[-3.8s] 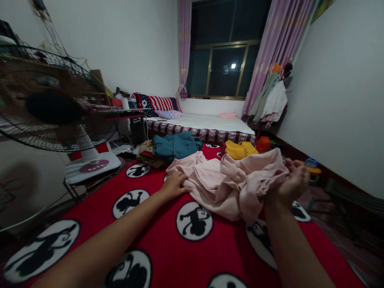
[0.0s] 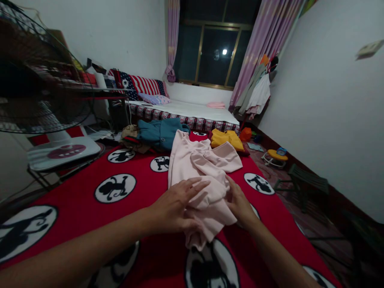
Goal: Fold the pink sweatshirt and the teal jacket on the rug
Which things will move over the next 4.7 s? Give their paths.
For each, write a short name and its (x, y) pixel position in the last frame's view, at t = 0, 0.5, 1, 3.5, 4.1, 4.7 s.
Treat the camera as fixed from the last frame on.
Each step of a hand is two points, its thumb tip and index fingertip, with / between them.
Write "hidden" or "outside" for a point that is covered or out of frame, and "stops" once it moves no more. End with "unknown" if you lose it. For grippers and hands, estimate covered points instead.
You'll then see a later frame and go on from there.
pink sweatshirt: (201, 176) (201, 177) (194, 182) (199, 204) (198, 201) (194, 198)
right hand: (219, 197)/(223, 175) (262, 181)/(265, 177) (262, 200)/(263, 195) (219, 165)/(220, 155) (214, 166)/(215, 161) (218, 163)/(217, 166)

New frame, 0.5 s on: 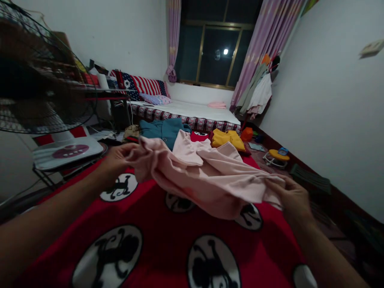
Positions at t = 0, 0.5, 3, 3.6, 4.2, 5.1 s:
pink sweatshirt: (203, 176) (196, 181) (201, 203) (200, 200) (196, 197) (202, 197)
right hand: (264, 180)/(267, 177) (264, 200)/(264, 195) (221, 165)/(222, 155) (216, 166)/(217, 161) (220, 163)/(219, 166) (229, 161)/(231, 158)

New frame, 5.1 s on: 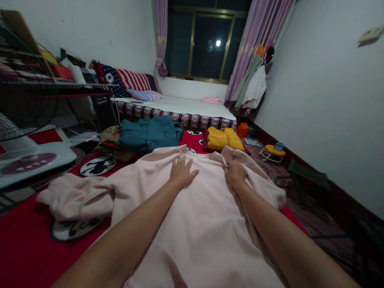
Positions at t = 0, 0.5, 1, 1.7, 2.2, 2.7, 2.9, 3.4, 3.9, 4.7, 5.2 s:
pink sweatshirt: (198, 210) (200, 208) (197, 208) (196, 212) (197, 226) (193, 219) (192, 214) (194, 217) (200, 200) (194, 230) (196, 225)
right hand: (228, 164)/(229, 161) (232, 163)/(233, 158) (207, 167)/(209, 159) (208, 166)/(209, 159) (213, 189)/(214, 175) (240, 172)/(238, 163) (237, 174)/(238, 162) (234, 173)/(237, 169) unknown

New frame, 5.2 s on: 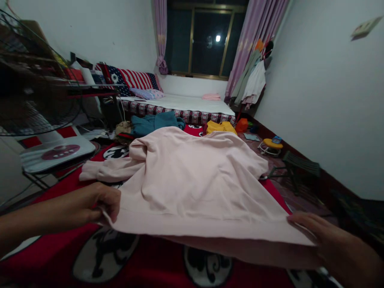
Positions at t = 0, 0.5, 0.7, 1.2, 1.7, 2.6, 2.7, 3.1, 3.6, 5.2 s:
pink sweatshirt: (195, 180) (198, 186) (198, 186) (201, 178) (187, 167) (179, 164) (176, 164) (181, 172) (188, 176) (197, 176)
left hand: (101, 216)/(112, 223) (150, 203)/(157, 203) (195, 176)/(198, 172) (201, 172)/(198, 162) (202, 171)/(199, 161) (195, 161)/(198, 160) (189, 156)/(194, 157) (185, 154)/(189, 153) (121, 151)/(123, 148) (97, 116)/(96, 119)

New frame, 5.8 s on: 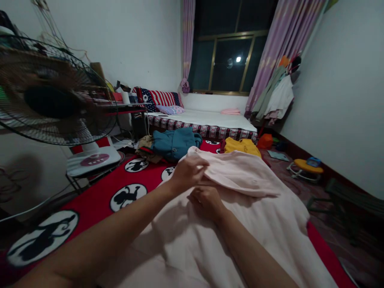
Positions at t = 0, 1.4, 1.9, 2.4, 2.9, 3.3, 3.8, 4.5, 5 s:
pink sweatshirt: (228, 208) (229, 210) (229, 205) (224, 196) (225, 195) (225, 196) (227, 213) (233, 223) (231, 227)
left hand: (205, 170)/(209, 169) (198, 249)/(198, 248) (196, 179)/(195, 166) (198, 186)/(201, 173) (201, 186)/(204, 174) (206, 185)/(202, 174) (206, 186)/(204, 176) (202, 207)/(206, 197) outside
right hand: (189, 195)/(191, 199) (238, 163)/(242, 165) (249, 169)/(250, 171) (204, 149)/(208, 154) (211, 152)/(216, 155) (205, 153)/(206, 153) (225, 176)/(223, 175) (217, 191)/(212, 184) (215, 184)/(213, 183)

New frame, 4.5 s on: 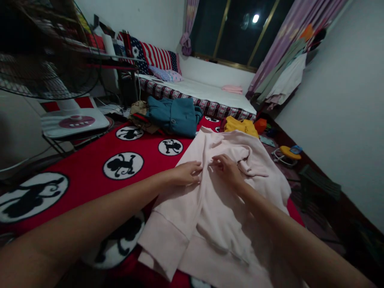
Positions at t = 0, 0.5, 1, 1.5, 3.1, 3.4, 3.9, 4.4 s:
pink sweatshirt: (227, 194) (227, 197) (229, 199) (232, 198) (224, 177) (225, 174) (222, 175) (224, 179)
left hand: (200, 179)/(204, 171) (181, 267)/(183, 254) (167, 255)/(175, 256) (203, 251)/(217, 252) (208, 163)/(208, 154) (208, 163)/(208, 154) (211, 165)/(209, 153) (204, 157)/(204, 146)
right hand: (215, 166)/(211, 159) (214, 160)/(211, 159) (214, 161)/(210, 160) (223, 149)/(218, 148) (235, 140)/(234, 138) (208, 133)/(211, 125) (202, 132)/(201, 126) (201, 150)/(200, 143)

